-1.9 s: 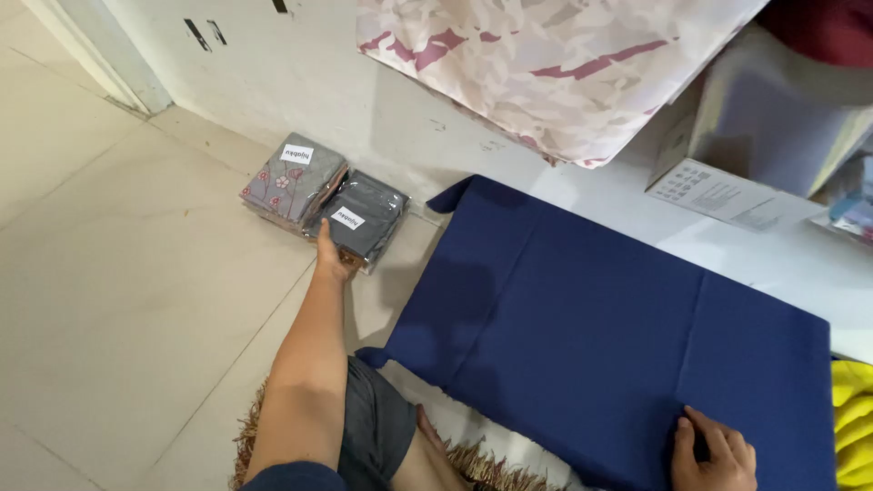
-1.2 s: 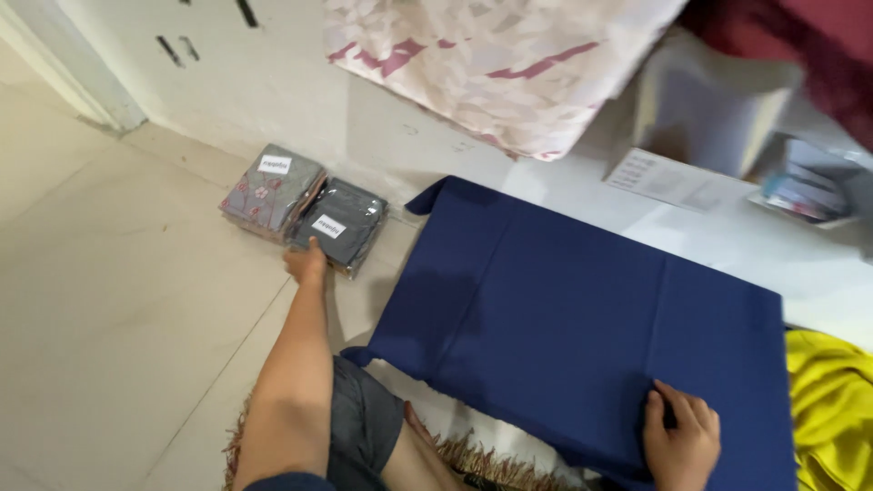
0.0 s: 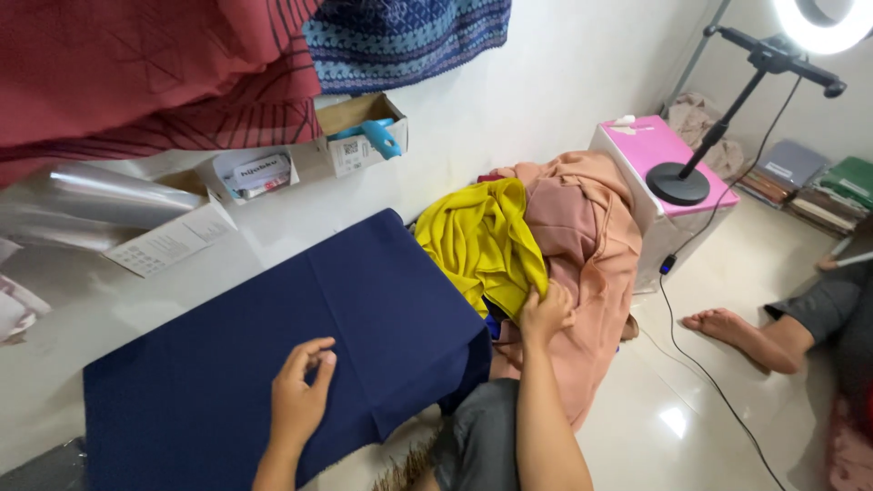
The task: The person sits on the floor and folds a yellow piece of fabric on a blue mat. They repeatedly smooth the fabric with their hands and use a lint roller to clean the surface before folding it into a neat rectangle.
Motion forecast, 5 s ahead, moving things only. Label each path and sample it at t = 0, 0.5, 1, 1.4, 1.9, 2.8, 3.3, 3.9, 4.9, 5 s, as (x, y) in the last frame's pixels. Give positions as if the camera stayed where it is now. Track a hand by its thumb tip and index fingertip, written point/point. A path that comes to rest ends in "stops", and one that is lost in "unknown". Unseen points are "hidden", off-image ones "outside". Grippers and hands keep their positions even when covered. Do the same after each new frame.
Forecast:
yellow fabric: (483, 243) (512, 310) (390, 348) (351, 393) (373, 385) (300, 464) (304, 463) (301, 388) (309, 420) (314, 423)
left hand: (329, 356)/(332, 343) (415, 384)/(399, 342) (301, 364)/(288, 338) (164, 394)/(166, 378) (186, 398)/(201, 380) (172, 401)/(205, 376) (152, 412)/(185, 388) (68, 456)/(66, 433) outside outside
right hand: (535, 290)/(548, 281) (561, 317)/(599, 284) (442, 394)/(443, 311) (474, 357)/(480, 325) (474, 390)/(467, 377) outside (280, 431)/(268, 426) (446, 228)/(452, 199) (446, 310)/(451, 314) (455, 310)/(460, 312)

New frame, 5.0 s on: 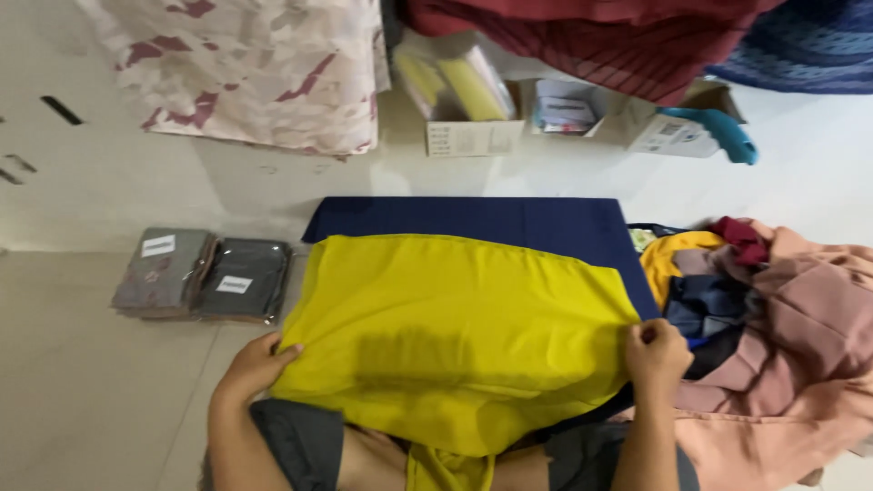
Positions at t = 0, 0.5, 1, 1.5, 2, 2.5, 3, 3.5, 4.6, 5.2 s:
yellow fabric: (453, 341) (463, 343) (467, 336) (467, 336) (465, 337) (463, 336) (454, 347) (475, 412) (469, 335) (471, 287)
left hand: (300, 349)/(295, 351) (303, 330)/(292, 344) (337, 259)/(317, 234) (338, 258)/(326, 246) (324, 256)/(321, 254) (324, 255)/(322, 245) (304, 256)/(297, 253) (209, 288)/(210, 286) (254, 196)/(256, 191) (339, 203)/(333, 203)
right hand: (638, 328)/(640, 332) (644, 311)/(657, 304) (616, 279)/(622, 271) (614, 280)/(622, 272) (618, 282)/(623, 270) (619, 284)/(621, 270) (636, 283)/(648, 281) (844, 337)/outside (776, 209)/(784, 206) (609, 202)/(614, 201)

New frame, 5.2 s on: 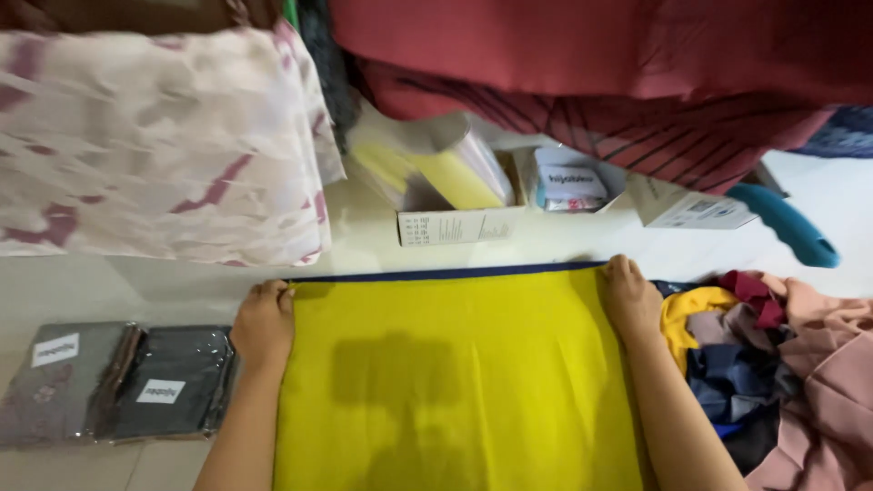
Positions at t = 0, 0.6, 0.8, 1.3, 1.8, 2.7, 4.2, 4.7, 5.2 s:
yellow fabric: (457, 385) (450, 387) (444, 392) (439, 438) (449, 467) (461, 473) outside (472, 472) (472, 448)
left hand: (289, 292)/(282, 291) (356, 324)/(338, 294) (357, 328)/(340, 296) (228, 389)/(233, 367) outside outside outside (340, 482)/(321, 431) (317, 455)/(291, 409)
right hand: (608, 270)/(614, 270) (483, 338)/(483, 304) (562, 304)/(570, 277) (711, 479)/outside outside (655, 488)/(665, 486) outside (551, 455)/(550, 409) (865, 269)/(823, 278)

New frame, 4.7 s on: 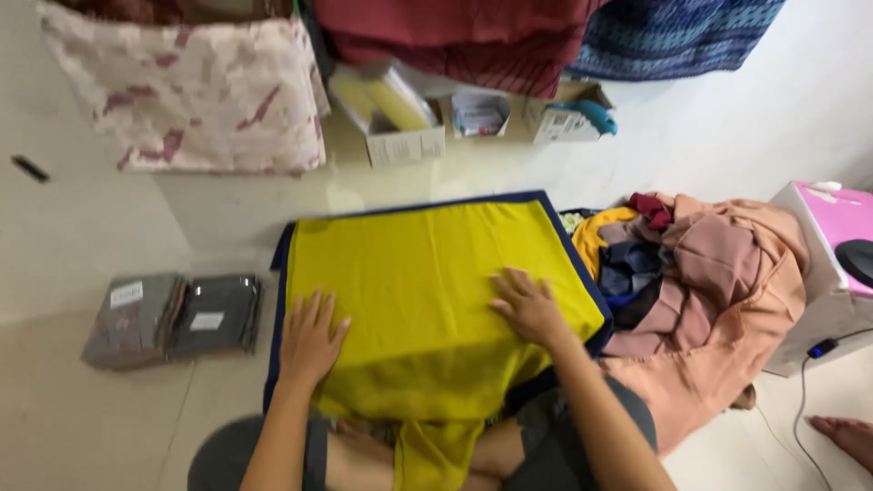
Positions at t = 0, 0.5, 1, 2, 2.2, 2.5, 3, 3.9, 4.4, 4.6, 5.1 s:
yellow fabric: (436, 314) (423, 298) stops
blue lint roller: (592, 115) (592, 115) (609, 94) (290, 292) (352, 335) (417, 348) (315, 234) (388, 266) (382, 254) (430, 320) (424, 240)
left hand: (346, 321)/(332, 298) (331, 320)/(310, 300) (277, 325)/(281, 317) (257, 327)/(263, 318) (289, 331)/(283, 316) (336, 324)/(319, 303) (331, 329)/(314, 309) (330, 329)/(318, 309) (328, 328)/(315, 310) (330, 331)/(317, 312) (356, 304)/(341, 278)
right hand: (491, 300)/(491, 277) (644, 131)/(636, 148) (609, 125)/(629, 99) (307, 305)/(304, 289) (381, 363)/(371, 336) (442, 374)/(437, 345) (331, 253)/(328, 234) (407, 293)/(404, 271) (400, 279)/(397, 257) (452, 358)/(446, 330) (434, 270)/(438, 249)

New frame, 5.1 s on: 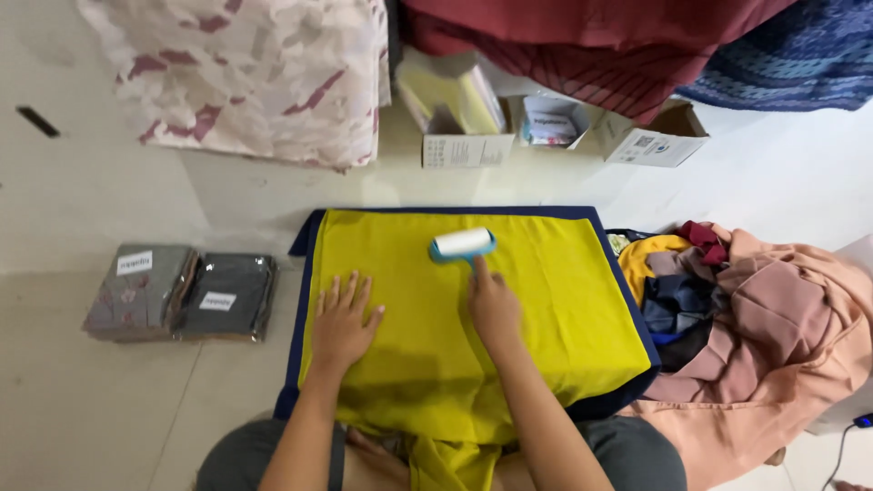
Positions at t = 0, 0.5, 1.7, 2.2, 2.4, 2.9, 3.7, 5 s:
blue lint roller: (464, 248) (496, 313) (485, 219) (551, 361) (579, 340) (539, 218) (599, 266) (726, 160)
right hand: (471, 282)/(478, 259) (508, 363)/(514, 331) (489, 246)/(494, 227) (567, 416)/(575, 379) (591, 381)/(598, 356) (543, 241)/(548, 223) (606, 296)/(612, 279) (741, 208)/(751, 183)

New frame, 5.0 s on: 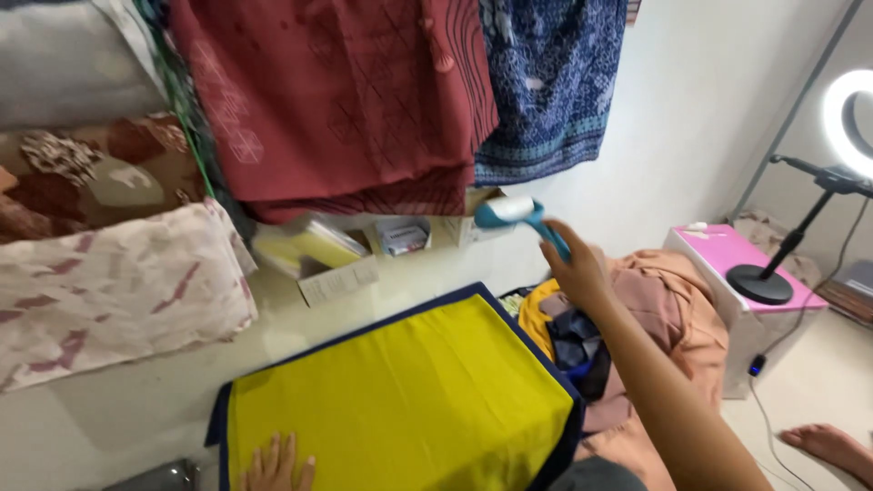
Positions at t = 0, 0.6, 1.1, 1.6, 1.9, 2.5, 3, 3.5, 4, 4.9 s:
yellow fabric: (402, 409) (402, 409) (402, 409) (405, 469) (414, 477) (411, 477) (404, 478) (387, 416) (391, 409) (393, 426)
blue lint roller: (518, 217) (499, 214) (513, 217) stops
left hand: (313, 456)/(292, 430) (317, 453)/(294, 435) outside outside outside outside outside (166, 383)/(170, 378) (219, 370)/(218, 375) (217, 454)/(213, 461)
right hand: (544, 244)/(542, 225) (503, 211)/(513, 199) (574, 354)/(573, 369) (569, 407)/(571, 404) (564, 435)/(557, 419) (574, 431)/(572, 430) (591, 355)/(593, 362) (529, 244)/(530, 252) (478, 268)/(488, 274) (540, 355)/(543, 364)

